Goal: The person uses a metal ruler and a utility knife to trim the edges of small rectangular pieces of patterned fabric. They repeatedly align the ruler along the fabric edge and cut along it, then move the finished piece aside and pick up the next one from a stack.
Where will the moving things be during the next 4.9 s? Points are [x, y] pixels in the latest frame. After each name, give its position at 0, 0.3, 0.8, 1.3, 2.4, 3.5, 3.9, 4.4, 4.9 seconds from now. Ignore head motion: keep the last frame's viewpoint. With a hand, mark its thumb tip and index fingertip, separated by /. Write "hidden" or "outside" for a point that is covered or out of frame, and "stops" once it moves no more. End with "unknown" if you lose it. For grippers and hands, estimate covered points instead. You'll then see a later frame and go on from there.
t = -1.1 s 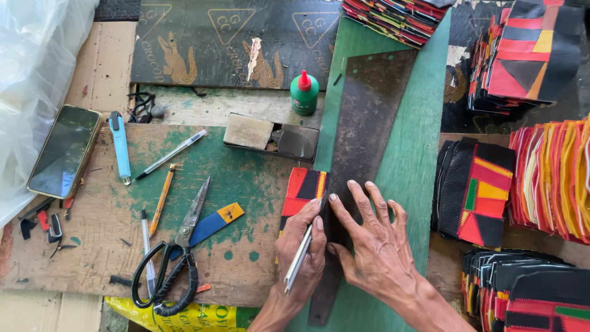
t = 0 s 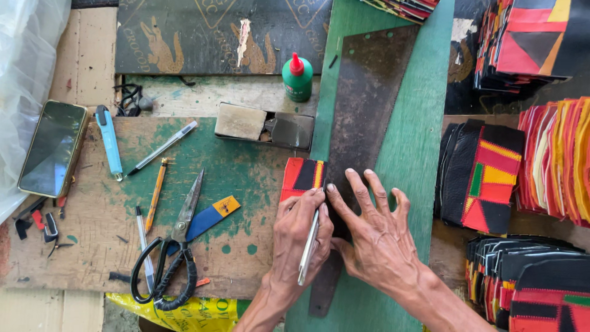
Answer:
silver utility knife: [309, 246] [308, 247] [304, 306] [293, 306] [304, 243] [305, 298] [305, 303] [280, 287] [299, 246]
left hand: [325, 211]/[322, 194] [324, 212]/[323, 194] [316, 273]/[314, 256] [311, 272]/[311, 252] [322, 208]/[320, 194] [320, 261]/[317, 246] [317, 270]/[316, 258] [299, 250]/[297, 226] [316, 211]/[312, 194]

